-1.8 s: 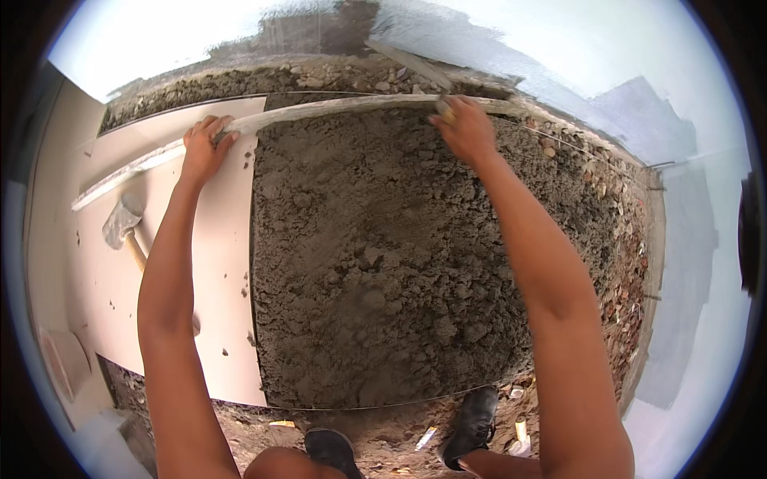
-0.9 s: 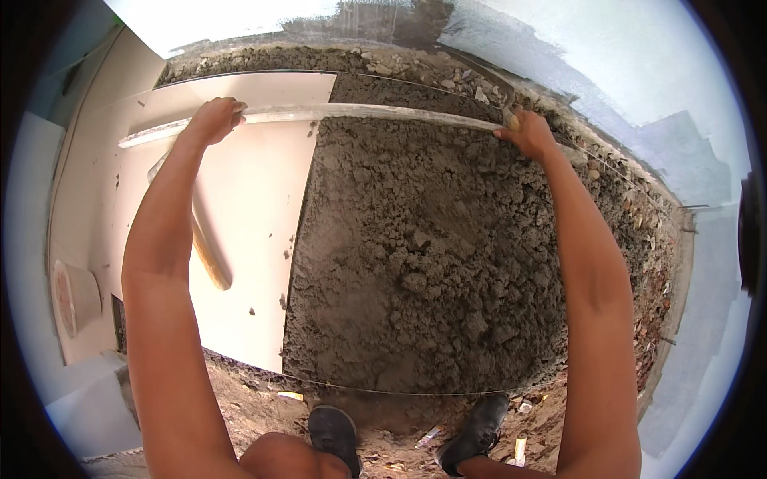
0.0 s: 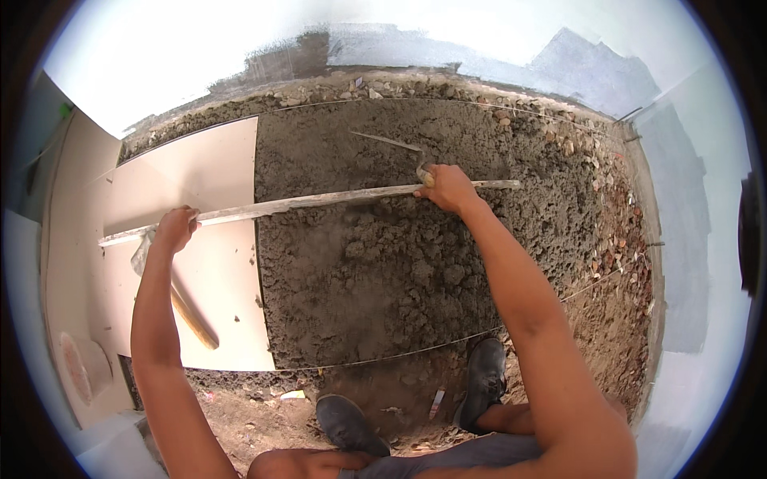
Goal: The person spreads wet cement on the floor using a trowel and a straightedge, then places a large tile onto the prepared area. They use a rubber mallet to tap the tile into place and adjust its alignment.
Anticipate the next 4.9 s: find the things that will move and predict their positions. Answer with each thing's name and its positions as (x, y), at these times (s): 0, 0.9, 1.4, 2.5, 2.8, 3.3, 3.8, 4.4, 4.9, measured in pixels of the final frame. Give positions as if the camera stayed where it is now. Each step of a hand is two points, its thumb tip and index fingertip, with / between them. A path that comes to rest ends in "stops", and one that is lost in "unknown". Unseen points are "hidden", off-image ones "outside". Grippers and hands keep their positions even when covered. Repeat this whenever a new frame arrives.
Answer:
long metal straightedge: (306, 201) (279, 247) (284, 244) (296, 154) (288, 124) (297, 135) (266, 145) (288, 152) (296, 196)
wooden-handled trowel: (413, 150) (437, 193) (438, 196) (393, 109) (385, 90) (412, 107) (427, 107) (432, 122) (437, 145)
left hand: (197, 223)/(197, 212) (205, 259)/(205, 245) (205, 257)/(204, 244) (190, 197)/(188, 184) (190, 171)/(188, 160) (192, 171)/(192, 160) (193, 172)/(192, 169) (191, 178)/(189, 173) (188, 217)/(187, 211)
right hand: (417, 194)/(434, 182) (438, 238)/(451, 222) (442, 232)/(453, 218) (405, 137)/(413, 125) (386, 100)/(393, 91) (409, 120)/(420, 107) (421, 121)/(431, 104) (426, 137)/(435, 117) (435, 184)/(447, 171)

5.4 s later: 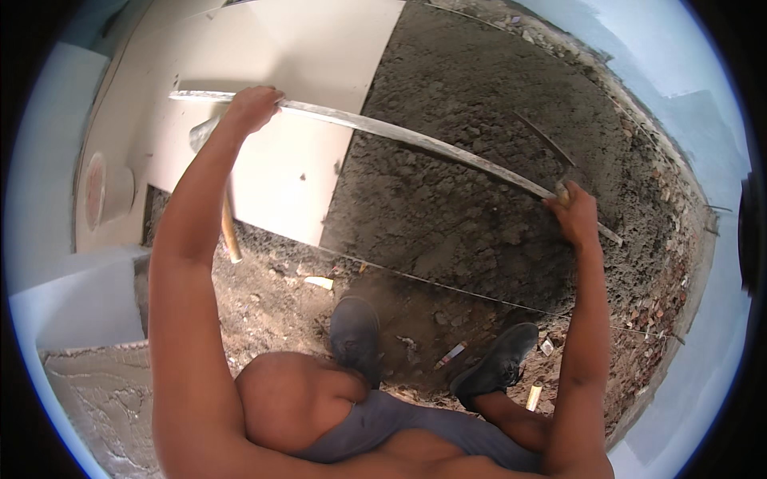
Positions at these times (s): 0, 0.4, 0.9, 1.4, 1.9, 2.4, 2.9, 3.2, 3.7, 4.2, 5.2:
long metal straightedge: (401, 134) (394, 154) (381, 152) (373, 145) (385, 150) (374, 149) (337, 225) (339, 249) (371, 235) (394, 207) (470, 57)
wooden-handled trowel: (566, 159) (556, 178) (554, 186) (544, 177) (547, 178) (547, 173) (512, 277) (492, 304) (503, 293) (527, 274) (575, 313)
rubber mallet with wooden handle: (225, 204) (225, 204) (202, 157) (204, 232) (220, 298) stops
left hand: (277, 109)/(279, 99) (271, 125)/(272, 118) (238, 137)/(215, 122) (226, 174)/(203, 155) (245, 145)/(248, 116) (260, 123)/(266, 117) (230, 194)/(233, 184) (235, 210)/(239, 199) (245, 192)/(247, 179) (267, 166)/(268, 152) (282, 18)/(281, 6)
right hand: (547, 201)/(563, 194) (544, 223)/(560, 218) (547, 226)/(559, 223) (550, 224)/(560, 214) (550, 223)/(562, 217) (552, 219)/(563, 214) (534, 302)/(540, 292) (517, 323)/(522, 314) (532, 307)/(534, 300) (555, 281)/(555, 277) (593, 307)/(608, 297)

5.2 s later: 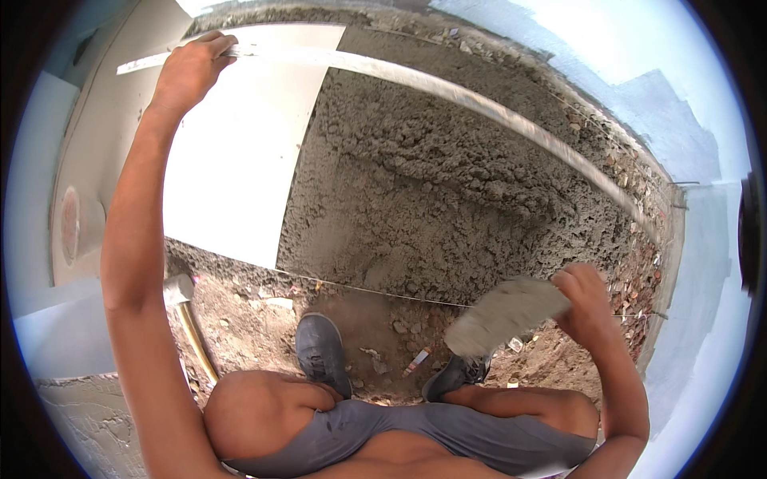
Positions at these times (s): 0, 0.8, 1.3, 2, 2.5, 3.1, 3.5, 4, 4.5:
long metal straightedge: (401, 75) (466, 26) outside (426, 12) (419, 5) (414, 4) (432, 8) (436, 13) (422, 7)
wooden-handled trowel: (527, 307) (459, 204) (592, 243) (495, 178) (585, 221) (530, 237) (562, 267) (605, 252) (508, 166)
left hand: (228, 56)/(229, 44) (222, 32)/(220, 13) (199, 52)/(193, 33) (209, 50)/(205, 31) (223, 50)/(213, 33) (217, 63)/(211, 44) (223, 60)/(217, 45) (217, 69)/(214, 51) (195, 88)/(187, 69)
right hand: (545, 298)/(560, 287) (464, 214)/(467, 217) (578, 251)/(574, 257) (494, 184)/(492, 193) (570, 225)/(564, 228) (528, 245)/(526, 250) (551, 267)/(544, 269) (592, 262)/(582, 266) (509, 171)/(505, 179)

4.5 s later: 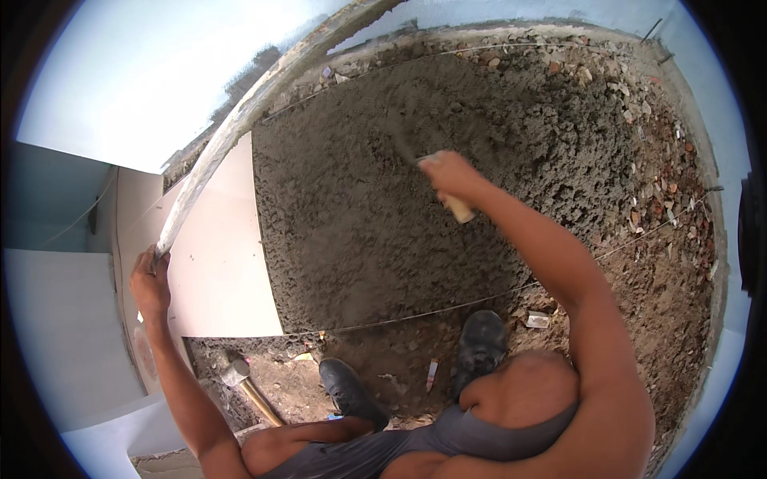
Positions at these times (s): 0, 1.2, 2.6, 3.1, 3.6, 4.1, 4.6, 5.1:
long metal straightedge: (258, 98) (294, 140) (307, 157) (320, 176) (328, 206) (339, 235) (319, 229) (309, 219)
wooden-handled trowel: (415, 162) (583, 318) stops
left hand: (163, 256)/(155, 246) (202, 227)/(199, 223) (210, 220)/(207, 214) (211, 233)/(210, 223) (215, 260)/(213, 250) (220, 272)/(219, 264) (217, 274)/(214, 267) (221, 264)/(220, 261)
right hand: (423, 163)/(432, 170) (536, 174)/(544, 149) (350, 123)/(355, 123) (363, 152)/(367, 152) (370, 189)/(374, 187) (387, 234)/(392, 231) (381, 221)/(379, 211) (380, 200)/(378, 188)

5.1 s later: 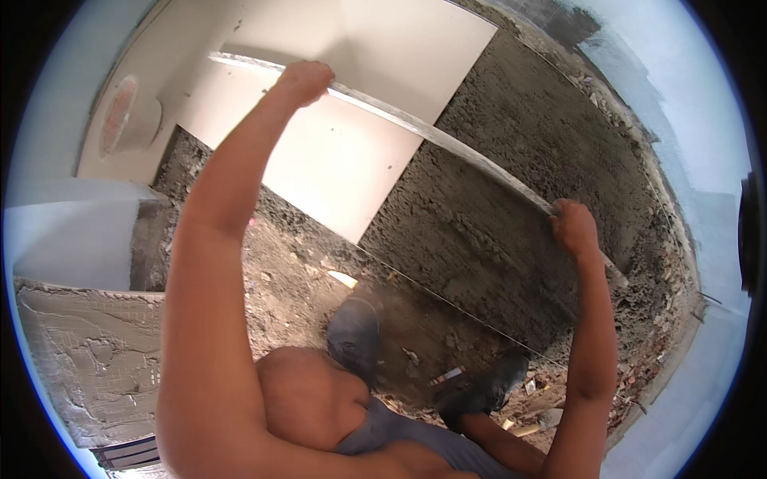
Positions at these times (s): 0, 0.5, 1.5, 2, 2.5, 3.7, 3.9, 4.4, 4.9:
long metal straightedge: (443, 140) (418, 192) (421, 236) (649, 153) (709, 363) (707, 354) stops
wooden-handled trowel: (542, 423) (542, 423) (542, 423) (542, 423) (542, 423) (581, 417) (633, 412) (432, 311) (626, 376)
left hand: (323, 88)/(324, 84) (294, 127)/(298, 120) (277, 155)/(284, 139) outside unknown
right hand: (554, 220)/(559, 209) (523, 280)/(530, 271) (505, 298)/(510, 287) (714, 284)/(719, 282) unknown

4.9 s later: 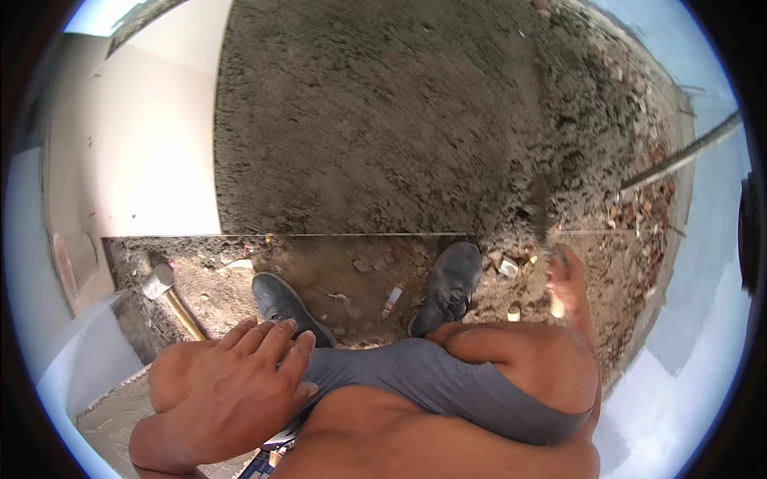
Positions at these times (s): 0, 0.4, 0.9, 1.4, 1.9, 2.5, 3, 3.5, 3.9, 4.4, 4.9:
wooden-handled trowel: (545, 234) (508, 74) outside (200, 72) (212, 255) (536, 78) (649, 115) (586, 19) (672, 64) (615, 132) (479, 117)
left hand: (313, 390)/(303, 339) (331, 413)/(324, 372) (268, 408)/(260, 366) (233, 410)/(230, 360) (270, 425)/(263, 383) (272, 377)/(252, 324) (276, 316)/(253, 270) (283, 341)/(250, 302) (298, 329)/(257, 287) (293, 311)/(281, 257) (360, 385)/(347, 360)
right hand: (550, 266)/(551, 250) (551, 121)/(539, 113) outside (248, 66)/(272, 66) (288, 271)/(301, 247) (530, 125)/(528, 118) (618, 144)/(626, 143) (573, 23)/(567, 31) (637, 94)/(639, 88) (588, 193)/(598, 191) (493, 175)/(499, 160)

